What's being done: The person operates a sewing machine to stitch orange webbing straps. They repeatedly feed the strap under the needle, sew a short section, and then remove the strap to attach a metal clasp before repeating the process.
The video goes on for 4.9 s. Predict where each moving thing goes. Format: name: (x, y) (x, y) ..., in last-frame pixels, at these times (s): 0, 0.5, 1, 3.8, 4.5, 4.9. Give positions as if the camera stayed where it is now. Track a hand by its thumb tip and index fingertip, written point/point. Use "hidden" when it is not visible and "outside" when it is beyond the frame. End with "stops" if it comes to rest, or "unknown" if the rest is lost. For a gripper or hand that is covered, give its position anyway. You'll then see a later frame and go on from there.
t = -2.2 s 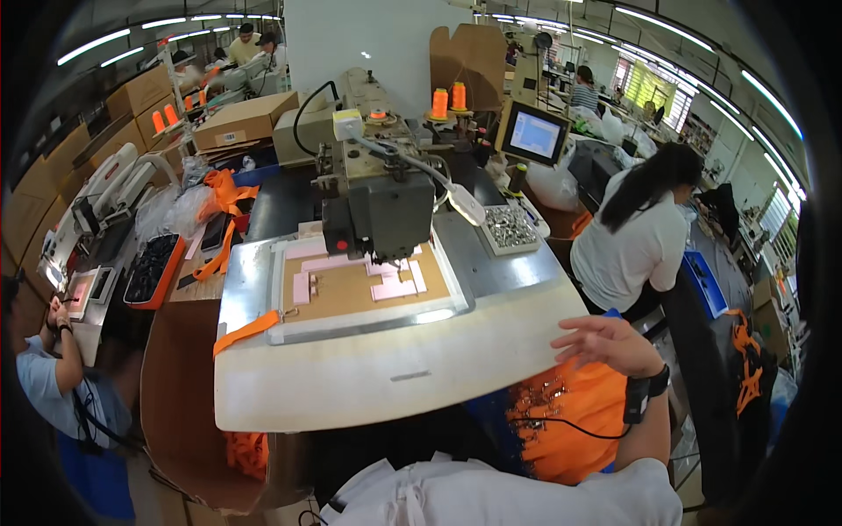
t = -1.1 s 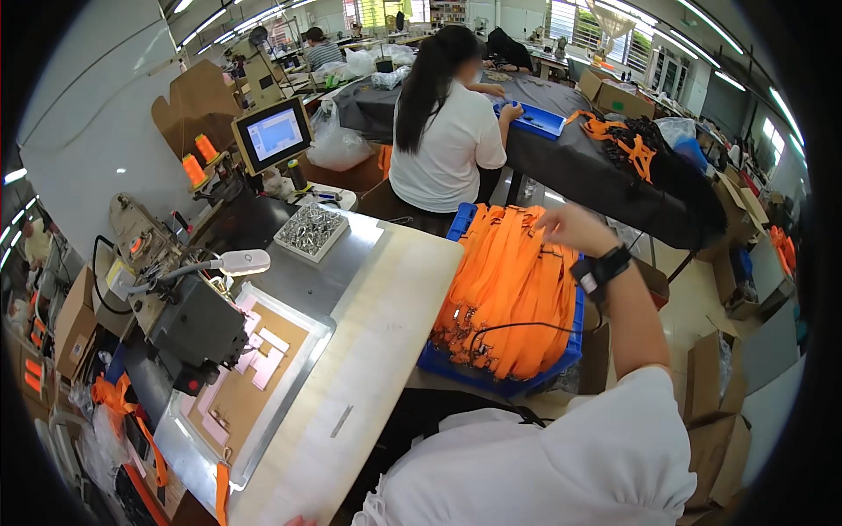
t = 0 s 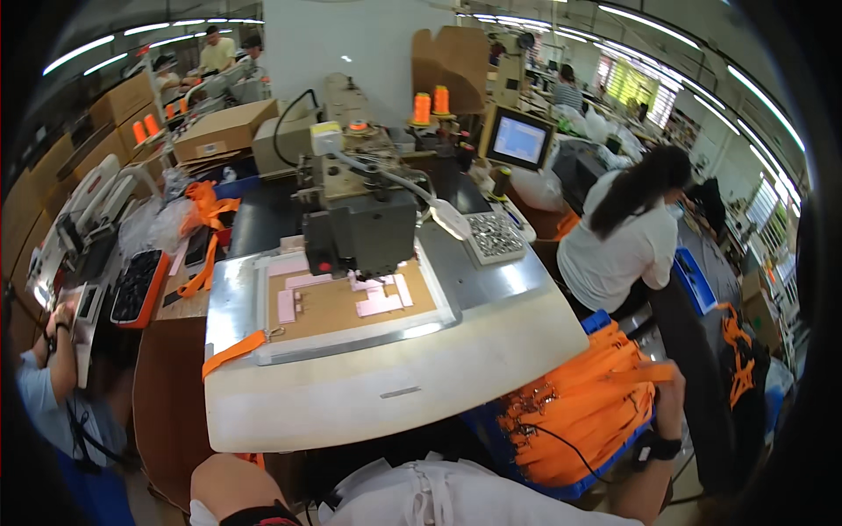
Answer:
orange webbing strap with buckle and clasp: (645, 373) (682, 342) (705, 317) (509, 342) stops
right hand: (660, 371)/(647, 370) (728, 315)/(713, 309) (752, 303)/(732, 293) (553, 311)/(541, 310) (553, 314)/(547, 311) (545, 305)/(548, 294)

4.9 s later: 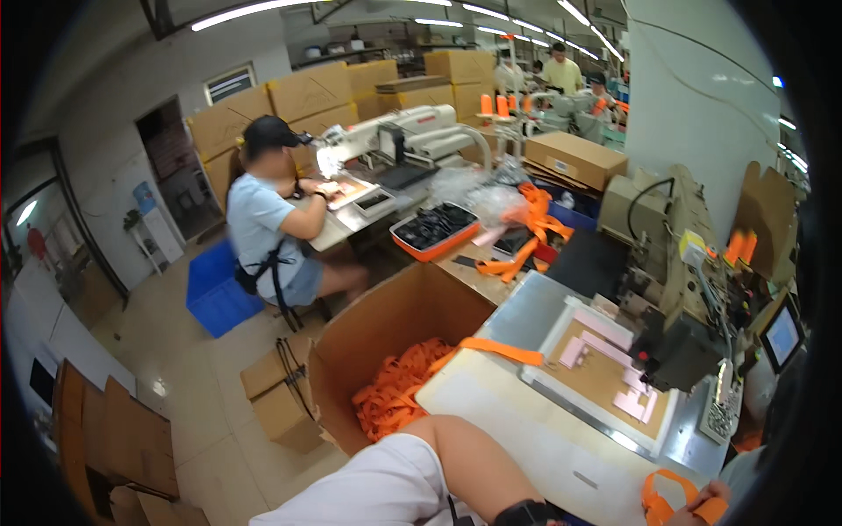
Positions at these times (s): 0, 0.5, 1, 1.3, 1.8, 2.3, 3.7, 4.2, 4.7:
orange webbing strap with buckle and clasp: (668, 494) (661, 421) (623, 423) (607, 432) (583, 394) (557, 378) (611, 410) (634, 414) (634, 425)
right hand: (709, 483)/(717, 476) (661, 428)/(662, 424) (609, 452)/(647, 409) (615, 493)/(648, 466) (651, 439)/(650, 433) (621, 421)/(619, 434) (636, 422)/(634, 398) (652, 416)/(652, 415) (730, 481)/(730, 463)

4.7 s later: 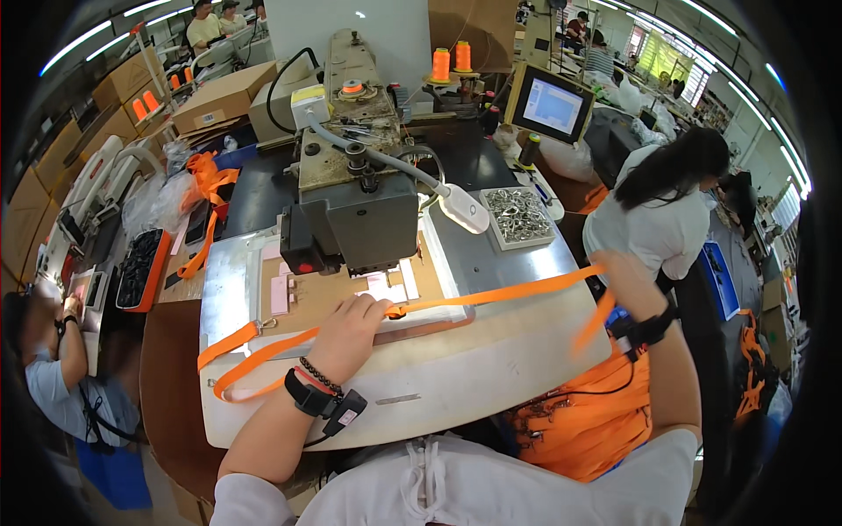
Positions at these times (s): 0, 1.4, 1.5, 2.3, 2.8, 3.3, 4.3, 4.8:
orange webbing strap with buckle and clasp: (421, 306) (380, 321) (379, 321) (394, 317) (401, 319) (399, 321) (397, 334) (395, 337)
left hand: (372, 324)/(388, 304) (386, 321)/(384, 314) (386, 321)/(385, 314) (391, 323)/(383, 310) (389, 328)/(382, 326) (384, 329)/(380, 328) (372, 326)/(385, 313) (385, 331)/(395, 313)
right hand: (611, 273)/(594, 258) (392, 329)/(394, 314) (391, 328)/(393, 313) (402, 308)/(397, 313) (398, 317)/(399, 315) (402, 325)/(403, 319) (408, 324)/(411, 310) (407, 330)/(407, 314)

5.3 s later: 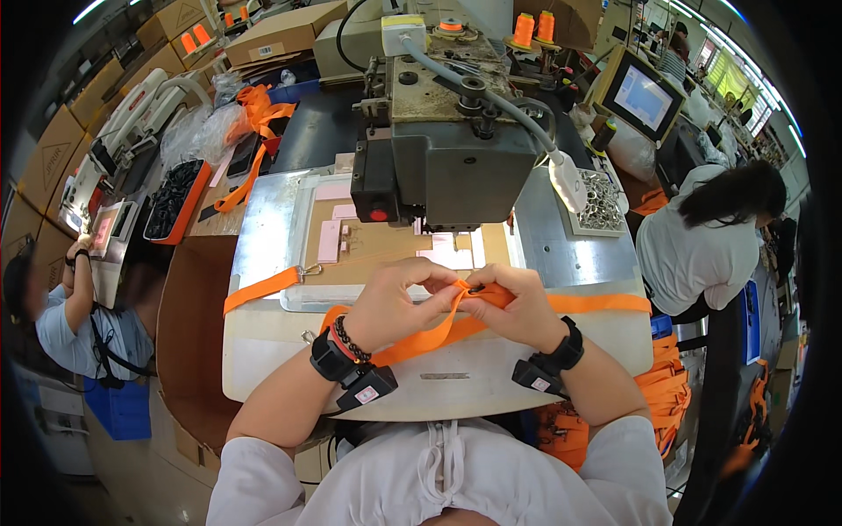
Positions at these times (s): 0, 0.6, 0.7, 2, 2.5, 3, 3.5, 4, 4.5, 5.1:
orange webbing strap with buckle and clasp: (455, 305) (458, 307) (459, 306) (452, 310) (456, 309) (457, 303) (468, 264) (462, 266) (462, 261) (460, 247)
left hand: (453, 296)/(454, 284) (446, 300)/(458, 284) (446, 300)/(458, 284) (443, 301)/(449, 292) (444, 316)/(452, 306) (450, 304)/(444, 298) (447, 257)/(438, 257) (450, 272)/(451, 258) (447, 268)/(444, 257) (434, 250)/(435, 243)
right hand: (462, 306)/(466, 288) (466, 303)/(468, 287) (465, 302)/(467, 287) (459, 307)/(464, 294) (460, 311)/(463, 301) (463, 312)/(463, 297) (470, 276)/(467, 253) (468, 276)/(462, 252) (468, 273)/(462, 250) (468, 254)/(460, 238)

